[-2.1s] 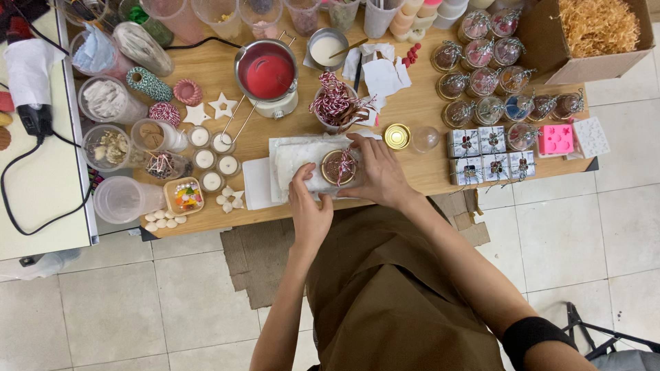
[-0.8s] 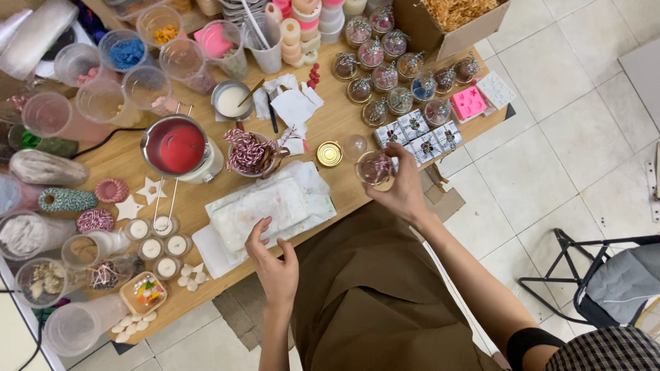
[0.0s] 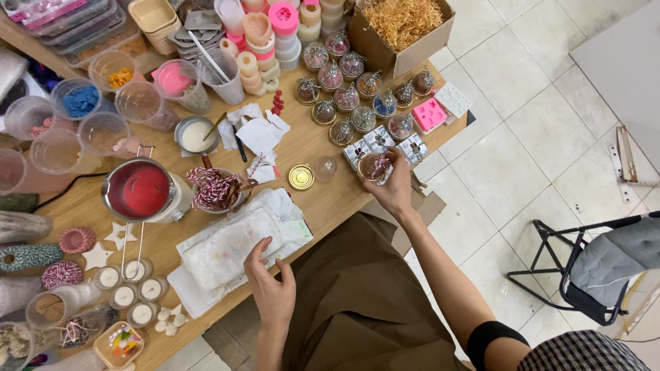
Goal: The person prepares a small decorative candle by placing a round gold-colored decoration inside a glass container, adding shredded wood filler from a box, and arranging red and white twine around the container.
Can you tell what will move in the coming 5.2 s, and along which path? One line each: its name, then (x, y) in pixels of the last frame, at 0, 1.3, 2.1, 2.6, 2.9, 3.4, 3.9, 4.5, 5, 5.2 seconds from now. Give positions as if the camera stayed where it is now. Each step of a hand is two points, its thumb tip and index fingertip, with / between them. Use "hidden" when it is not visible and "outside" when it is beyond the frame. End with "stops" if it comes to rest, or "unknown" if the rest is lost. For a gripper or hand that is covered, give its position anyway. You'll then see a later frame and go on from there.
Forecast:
domed candle with red and white twine: (373, 167) (316, 147) (356, 197) (352, 189) (352, 187) (349, 191) stops
round gold base: (301, 177) (301, 177) (301, 177) (301, 177) (301, 177) (301, 177) (296, 179) (289, 172) (288, 167) (289, 167)
left hand: (280, 260)/(264, 241) (329, 195)/(320, 179) (320, 200)/(310, 179) (319, 200)/(312, 182) (324, 202)/(310, 179) (347, 244)/(336, 226) (317, 260)/(304, 248) (308, 262)/(294, 249) stops
right hand: (365, 178)/(390, 148) (308, 158)/(320, 128) (349, 208)/(362, 185) (344, 201)/(360, 171) (342, 196)/(363, 167) (309, 181)/(314, 160) (294, 193)/(295, 162) (290, 187)/(286, 154) (293, 185)/(285, 151) (288, 183)/(290, 147)

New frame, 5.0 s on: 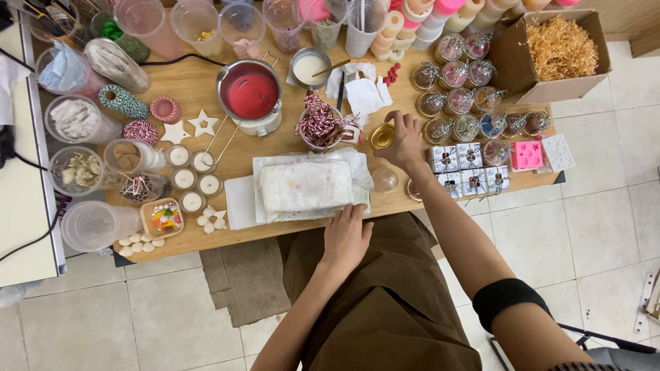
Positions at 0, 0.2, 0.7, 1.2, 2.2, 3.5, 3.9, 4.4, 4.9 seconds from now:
round gold base: (383, 136) (379, 137) (357, 117) (346, 105) (394, 117) (322, 185) stops
clump of shredded wood filler: hidden hidden hidden hidden hidden hidden hidden (570, 53) (616, 14)
left hand: (369, 225)/(361, 208) (371, 224)/(363, 207) (372, 220)/(365, 203) (370, 219)/(363, 204) (369, 221)/(362, 205) (339, 217)/(304, 186) (354, 212)/(333, 180) (423, 178)/(421, 149) (427, 167)/(427, 142)
right hand: (377, 154)/(389, 120) (370, 151)/(390, 119) (371, 147)/(388, 123) (342, 117)/(360, 87) (380, 130)/(401, 101) (346, 173)/(343, 166) (421, 147)/(420, 136) (554, 54)/(575, 57) (621, 11)/(617, 20)

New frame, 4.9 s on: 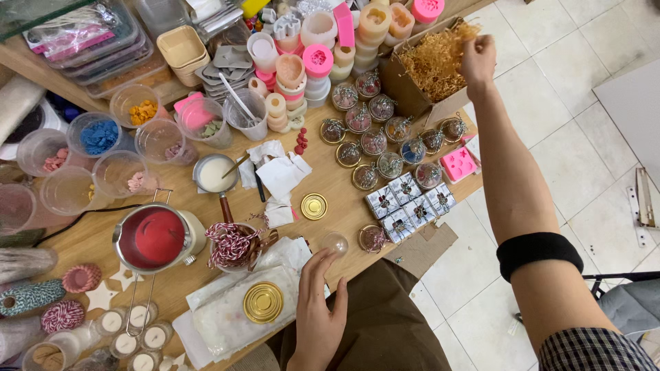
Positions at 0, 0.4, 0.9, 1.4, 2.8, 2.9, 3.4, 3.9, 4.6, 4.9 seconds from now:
clump of shredded wood filler: (465, 37) (485, 17) (456, 77) (349, 197) (333, 249) (330, 252) (321, 247) (310, 297) outside hidden
left hand: (342, 279)/(332, 254) (341, 282)/(328, 254) (329, 274)/(319, 250) (349, 189)/(354, 182) (324, 231)/(335, 227) (312, 225)/(324, 238) (314, 228)/(317, 206) (265, 276)/(292, 241) (254, 360)/(253, 300) (213, 370)/(254, 297)
right hand: (467, 34)/(469, 41) (494, 14)/(488, 3) (473, 53)/(450, 54) (382, 209)/(387, 166) (413, 77)/(422, 50) (408, 85)/(417, 54) (425, 76)/(435, 62) (309, 282)/(286, 251) outside outside

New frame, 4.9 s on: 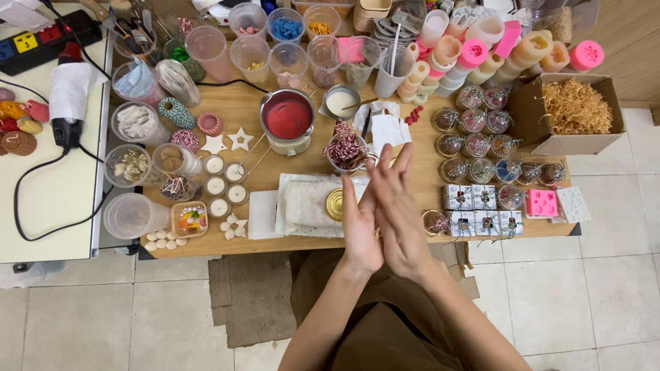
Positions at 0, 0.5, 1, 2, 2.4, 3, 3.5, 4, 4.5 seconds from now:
clump of shredded wood filler: hidden hidden hidden hidden (338, 213) (350, 198) (348, 195) (354, 199) (357, 201)
left hand: (343, 185)/(386, 159) (341, 234)/(336, 190) (362, 199)/(411, 188) (348, 190)/(388, 175) (316, 169)/(360, 154) (349, 206)/(346, 194) (350, 204)/(339, 193) (353, 205)/(346, 189) (354, 207)/(347, 195)
right hand: (379, 208)/(373, 172) (342, 236)/(332, 194) (319, 250)/(303, 216) (330, 226)/(327, 168) (345, 221)/(342, 198) (360, 205)/(358, 191) (360, 200)/(358, 197) (359, 210)/(358, 200) (362, 202)/(358, 197)

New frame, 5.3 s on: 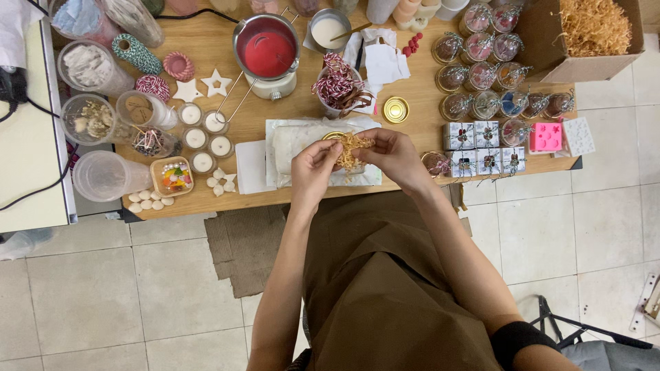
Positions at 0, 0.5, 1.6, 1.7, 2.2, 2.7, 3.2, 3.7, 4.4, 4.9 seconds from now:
clump of shredded wood filler: (351, 150) (357, 136) (339, 147) (340, 148) (339, 144) (339, 145) (339, 147) (341, 147) stops
left hand: (339, 146)/(341, 142) (300, 144)/(294, 135) (346, 180)/(340, 148) (346, 180)/(340, 148) (342, 186)/(342, 148) (340, 178)/(339, 147) (340, 178)/(339, 149) (343, 180)/(344, 144) (339, 185)/(332, 151) (339, 179)/(339, 139)
right hand: (359, 154)/(355, 138) (366, 141)/(365, 127) (358, 150)/(352, 140) (356, 153)/(350, 140) (351, 179)/(352, 146) (359, 164)/(344, 135) (361, 162)/(346, 135) (364, 161)/(351, 136) (342, 172)/(344, 142) (345, 169)/(345, 141)

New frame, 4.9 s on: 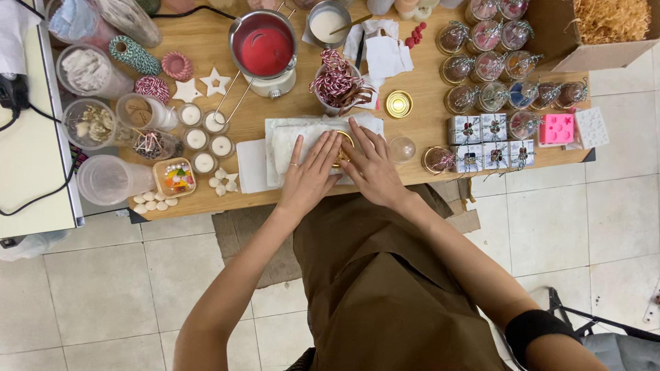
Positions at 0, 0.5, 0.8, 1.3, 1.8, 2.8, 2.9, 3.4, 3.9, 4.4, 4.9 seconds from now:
clump of shredded wood filler: (340, 149) (340, 147) (338, 141) (336, 140) stops
left hand: (339, 176)/(337, 136) (350, 175)/(325, 134) (341, 175)/(312, 140) (341, 169)/(327, 131) (340, 171)/(332, 137) (347, 176)/(342, 131) (350, 181)/(342, 133) (348, 182)/(336, 139) (344, 181)/(338, 146) (334, 185)/(330, 152) (331, 177)/(328, 149)
right hand: (344, 166)/(343, 138) (354, 162)/(358, 143) (362, 147)/(363, 123) (342, 164)/(340, 133) (342, 166)/(339, 134) (348, 163)/(352, 132) (347, 161)/(351, 132) (363, 168)/(353, 141) (348, 165)/(348, 143) (346, 165)/(344, 130) (335, 169)/(334, 134)

